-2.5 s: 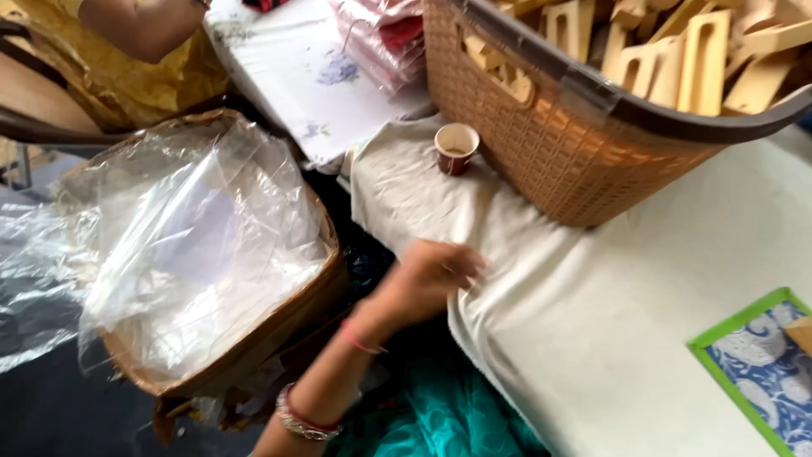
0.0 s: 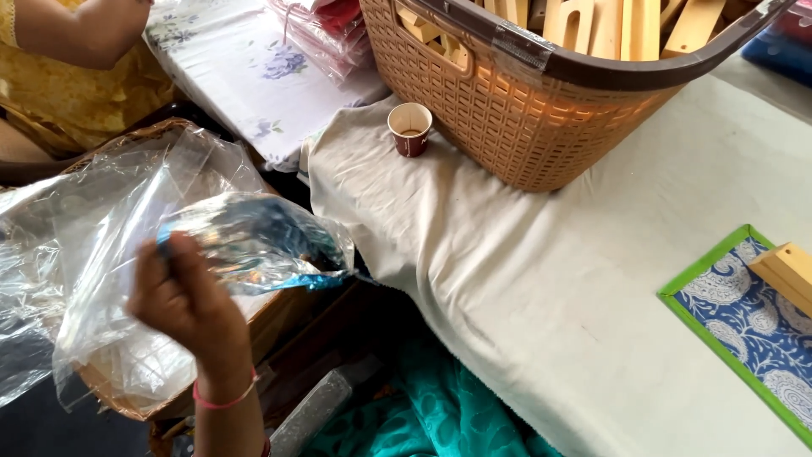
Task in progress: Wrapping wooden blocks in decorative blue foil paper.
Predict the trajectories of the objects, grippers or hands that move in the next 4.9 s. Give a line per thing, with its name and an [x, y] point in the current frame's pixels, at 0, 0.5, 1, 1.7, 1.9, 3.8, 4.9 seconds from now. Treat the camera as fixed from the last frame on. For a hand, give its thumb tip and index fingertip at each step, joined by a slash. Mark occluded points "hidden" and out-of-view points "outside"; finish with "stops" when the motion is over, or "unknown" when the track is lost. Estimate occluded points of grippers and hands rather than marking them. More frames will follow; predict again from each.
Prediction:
blue and silver foil sheet: [258, 244] [286, 213] [387, 269] [441, 313] [460, 302] [672, 319] hidden
left hand: [186, 231]/[210, 255] [252, 228]/[264, 229] [461, 353]/[466, 329] [386, 281]/[378, 261] [387, 281]/[386, 267] [386, 276]/[372, 265] [394, 278]/[393, 275]

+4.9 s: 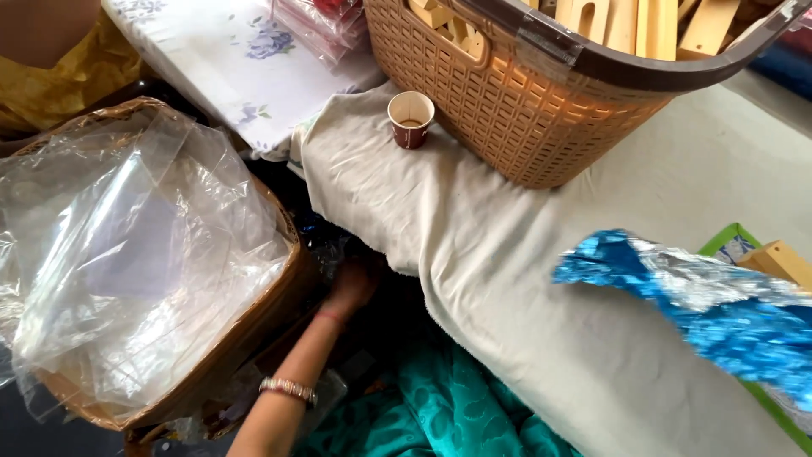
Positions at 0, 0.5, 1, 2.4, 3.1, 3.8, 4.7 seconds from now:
blue and silver foil sheet: hidden hidden [797, 343] [732, 413] [792, 404] [762, 365] [696, 326]
left hand: [382, 264]/[380, 261] [371, 248]/[368, 248] [453, 352]/[448, 352] [742, 276]/[716, 283] [774, 263]/[694, 284] [728, 259]/[718, 265] [677, 235]/[689, 236]

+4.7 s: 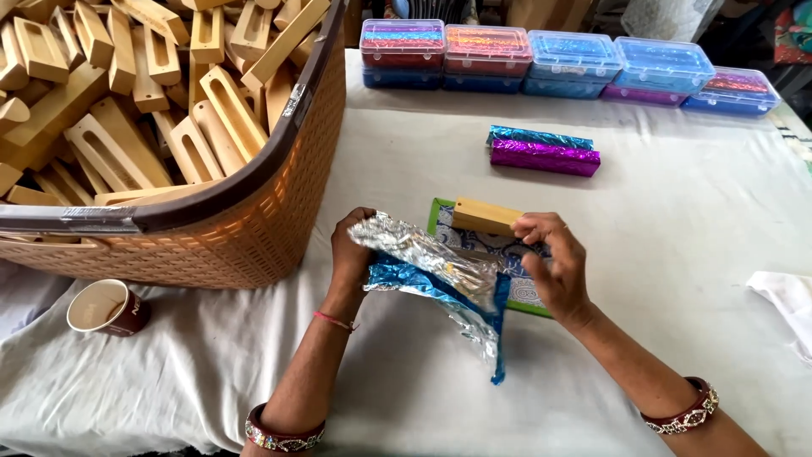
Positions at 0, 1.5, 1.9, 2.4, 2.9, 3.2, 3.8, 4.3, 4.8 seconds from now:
blue and silver foil sheet: [438, 277] [500, 290] [508, 342] [452, 265] [460, 254] [450, 255] [458, 259] [477, 299] [446, 290]
left hand: [378, 226]/[386, 220] [427, 262]/[438, 234] [437, 280]/[463, 274] [394, 230]/[392, 222] [395, 235]/[391, 224] [387, 244]/[388, 228] [386, 238]/[383, 191] [381, 244]/[387, 220] [376, 234]/[369, 227]
right hand: [527, 244]/[521, 224] [537, 221]/[538, 211] [539, 238]/[533, 222] [501, 247]/[531, 201] [554, 228]/[564, 214] [534, 249]/[520, 245] [506, 248]/[509, 227] [550, 265]/[540, 245] [510, 257]/[518, 264]

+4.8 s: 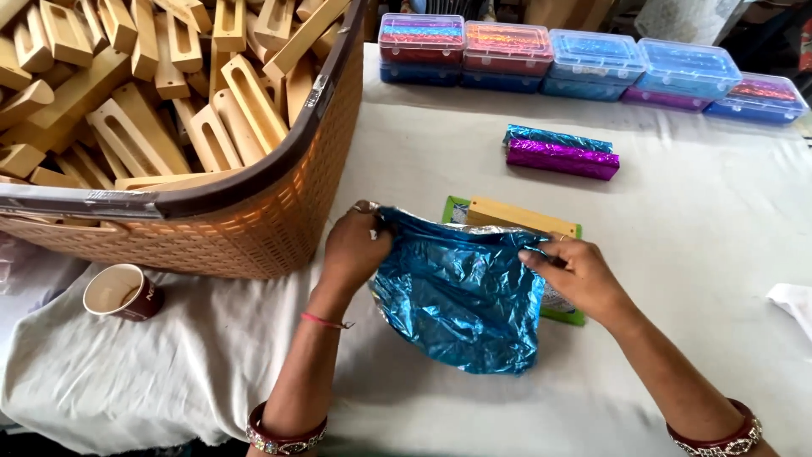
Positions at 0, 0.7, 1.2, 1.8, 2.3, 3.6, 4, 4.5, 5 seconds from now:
blue and silver foil sheet: [459, 289] [490, 266] [489, 275] [500, 297] [506, 332] [511, 319] [525, 328] [510, 330] [484, 321]
left hand: [391, 230]/[384, 223] [417, 235]/[407, 241] [408, 210]/[414, 208] [436, 268]/[444, 247] [448, 281]/[457, 222] [455, 277]/[456, 234] [462, 282]/[469, 244] [446, 263]/[443, 264] [416, 260]/[408, 259]
right hand: [525, 259]/[532, 266] [561, 226]/[566, 233] [565, 218]/[553, 221] [564, 227]/[563, 214] [495, 267]/[494, 254] [522, 239]/[528, 229] [528, 236]/[529, 238] [508, 270]/[511, 259] [488, 292]/[485, 257]

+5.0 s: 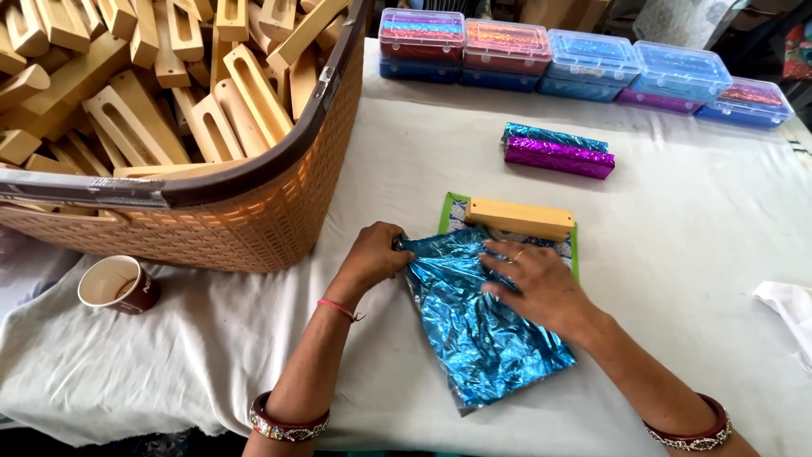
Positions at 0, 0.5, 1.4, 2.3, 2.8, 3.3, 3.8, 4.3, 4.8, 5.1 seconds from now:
blue and silver foil sheet: [482, 317] [483, 318] [506, 287] [512, 287] [506, 290] stops
long wooden block: [519, 220] [539, 222] [636, 244] stops
left hand: [415, 256]/[407, 254] [421, 250]/[413, 248] [452, 219]/[443, 215] [466, 222]/[444, 200] [422, 236]/[420, 236] [449, 221]/[444, 228] [470, 238]/[491, 209] [466, 245]/[468, 214] [473, 254]/[470, 218] [470, 254]/[468, 219]
right hand: [487, 289]/[484, 254] [544, 241]/[542, 206] [472, 262]/[478, 226] [483, 286]/[487, 231] [482, 286]/[487, 232] [484, 287]/[486, 235] [481, 288]/[479, 239] [483, 293]/[476, 238] [547, 389]/[530, 320] [566, 347]/[554, 317]

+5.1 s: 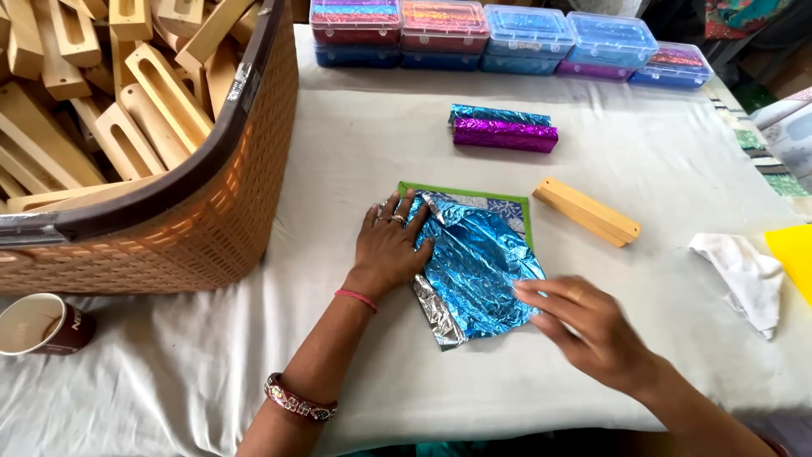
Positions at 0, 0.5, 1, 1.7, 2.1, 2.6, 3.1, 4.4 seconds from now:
left hand: [430, 240]/[424, 204] [425, 246]/[409, 199] [542, 280]/[547, 230] [469, 229]/[457, 196] [479, 240]/[457, 193] stops
right hand: [529, 322]/[515, 294] [445, 244]/[455, 196] [448, 252]/[454, 199] [476, 279]/[474, 224] [529, 332]/[528, 290] [492, 316]/[493, 310] [481, 315]/[480, 305] [484, 218]/[489, 183]

